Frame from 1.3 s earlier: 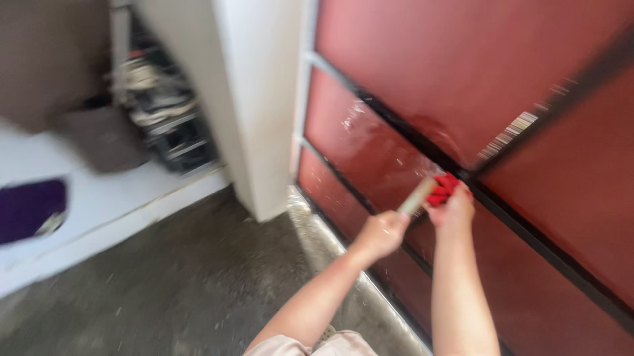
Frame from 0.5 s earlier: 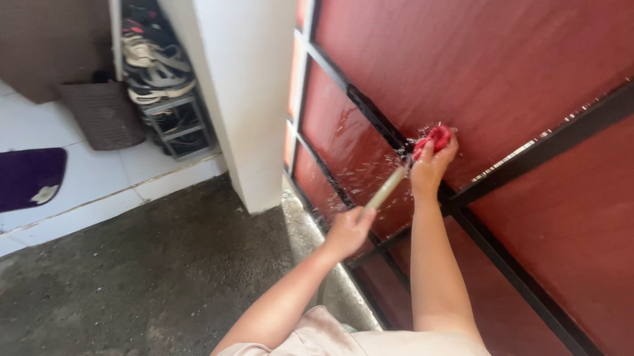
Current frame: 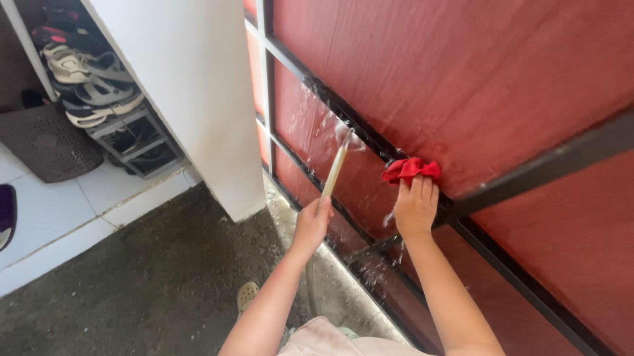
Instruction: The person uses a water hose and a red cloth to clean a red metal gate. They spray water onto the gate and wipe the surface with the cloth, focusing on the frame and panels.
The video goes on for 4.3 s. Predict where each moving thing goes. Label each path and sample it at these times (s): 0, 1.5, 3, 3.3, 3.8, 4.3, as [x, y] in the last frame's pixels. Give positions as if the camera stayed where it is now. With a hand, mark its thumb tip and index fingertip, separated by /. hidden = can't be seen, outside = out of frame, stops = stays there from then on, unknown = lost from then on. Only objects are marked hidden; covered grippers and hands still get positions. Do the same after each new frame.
red cloth: [412, 171] [334, 114] [269, 45] [297, 65] [417, 163] [292, 71]
pale water hose: [334, 175] [322, 154] [249, 131] [278, 136] [354, 169] [261, 135]
left hand: [326, 198]/[329, 217] [311, 175]/[313, 193] [240, 153]/[244, 168] [263, 157]/[265, 173] [334, 186]/[328, 204] [249, 157]/[254, 173]
right hand: [403, 189]/[406, 176] [345, 109]/[337, 100] [270, 63]/[277, 59] [301, 85]/[304, 80] [414, 180]/[424, 173] [291, 91]/[299, 87]

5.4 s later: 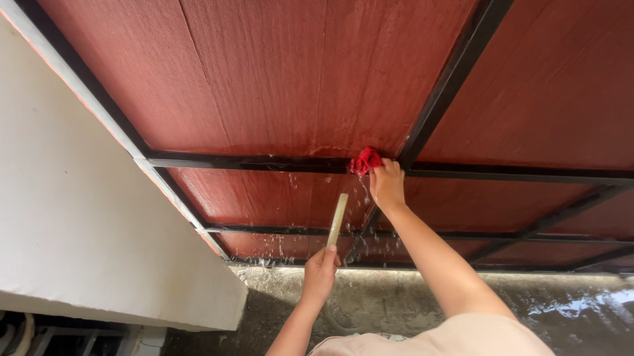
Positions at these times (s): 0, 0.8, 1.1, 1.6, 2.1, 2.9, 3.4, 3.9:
red cloth: [366, 161] [224, 177] [155, 184] [330, 174] [369, 192] [518, 167] [361, 183] [172, 188]
pale water hose: [337, 222] [262, 255] [238, 275] [304, 237] [371, 229] [400, 237] [348, 240] [244, 278]
left hand: [332, 246]/[337, 265] [271, 284]/[284, 293] [248, 307]/[261, 315] [303, 264]/[311, 279] [365, 250]/[364, 268] [400, 262]/[402, 280] [354, 270]/[364, 282] [251, 307]/[264, 317]
right hand: [373, 171]/[371, 165] [234, 185]/[227, 164] [169, 199]/[160, 179] [339, 185]/[334, 176] [380, 186]/[373, 178] [510, 180]/[520, 166] [370, 192]/[367, 180] [188, 197]/[190, 192]

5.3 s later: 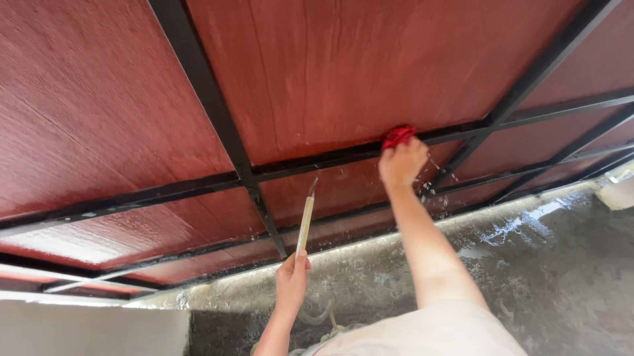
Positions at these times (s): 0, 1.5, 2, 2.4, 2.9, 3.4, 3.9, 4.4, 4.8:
red cloth: [398, 138] [390, 160] [463, 128] [327, 160] [245, 219] [222, 181] [205, 193] [77, 214] outside
pale water hose: [305, 226] [349, 222] [358, 218] [329, 234] [261, 278] [226, 278] [219, 278] [154, 304] [53, 322]
left hand: [302, 253]/[307, 271] [342, 250]/[350, 265] [359, 246]/[365, 261] [335, 264]/[346, 277] [267, 309]/[281, 323] [237, 308]/[252, 320] [236, 301]/[253, 309] [171, 330]/[190, 334] [77, 345]/[100, 340]
right hand: [390, 150]/[398, 148] [395, 173]/[397, 174] [453, 143]/[459, 134] [330, 181]/[327, 165] [254, 203]/[247, 200] [235, 198]/[227, 189] [221, 202]/[213, 196] [100, 228]/[82, 217] outside

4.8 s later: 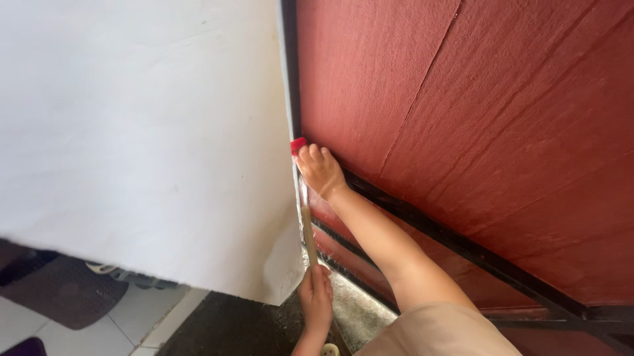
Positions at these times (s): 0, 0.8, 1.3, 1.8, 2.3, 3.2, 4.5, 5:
red cloth: [298, 146] [245, 137] [365, 186] [548, 266] [616, 284] outside outside outside
pale water hose: [310, 237] [289, 218] [353, 228] [537, 311] [627, 344] [591, 338] outside outside
left hand: [316, 268]/[328, 276] [303, 248]/[315, 251] [359, 263]/[367, 270] [521, 343]/outside outside outside outside outside
right hand: [303, 162]/[301, 153] [243, 132]/[241, 121] [379, 199]/[380, 191] [558, 286]/[555, 273] outside/[630, 273] outside outside outside

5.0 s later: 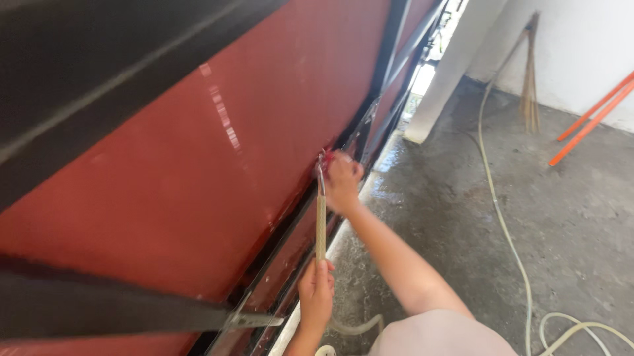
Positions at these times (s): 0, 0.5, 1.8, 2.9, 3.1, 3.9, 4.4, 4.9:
red cloth: [327, 161] [300, 171] [351, 101] [380, 53] [388, 38] [338, 119] [347, 77] [366, 62]
pale water hose: [321, 228] [308, 252] [363, 139] [382, 110] [389, 114] [366, 117] [364, 127] [381, 121]
left hand: [323, 263]/[333, 272] [312, 290]/[324, 297] [374, 160]/[383, 166] [392, 129]/[398, 137] [403, 131]/[406, 139] [385, 133]/[369, 130] [381, 142]/[366, 140] [395, 139]/[382, 136]
right hand: [323, 177]/[327, 160] [302, 183]/[307, 170] [355, 113]/[352, 97] [381, 62]/[382, 54] [388, 47]/[388, 39] [334, 104]/[330, 113] [349, 87]/[346, 82] [371, 71]/[370, 62]

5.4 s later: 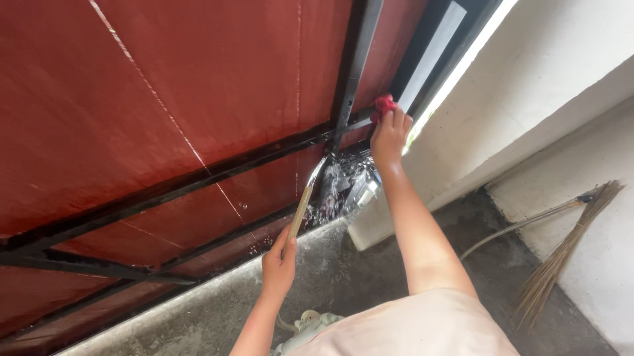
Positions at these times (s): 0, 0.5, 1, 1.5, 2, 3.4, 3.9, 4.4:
red cloth: [384, 107] [362, 136] [436, 73] [420, 110] [397, 129] [157, 236] [309, 154] [134, 259]
pale water hose: [300, 213] [335, 203] [345, 190] [342, 193] [346, 191] [180, 330] [181, 313] [179, 341]
left hand: [294, 241]/[290, 224] [330, 228]/[326, 210] [339, 216]/[335, 199] [336, 218]/[332, 201] [340, 218]/[336, 202] outside/[185, 349] [191, 348]/[184, 330] outside
right hand: [380, 124]/[383, 113] [359, 144]/[359, 135] [421, 85]/[430, 74] [384, 111]/[418, 107] [383, 133]/[396, 125] [177, 259]/[179, 248] [307, 172]/[310, 161] [145, 276]/[129, 268]

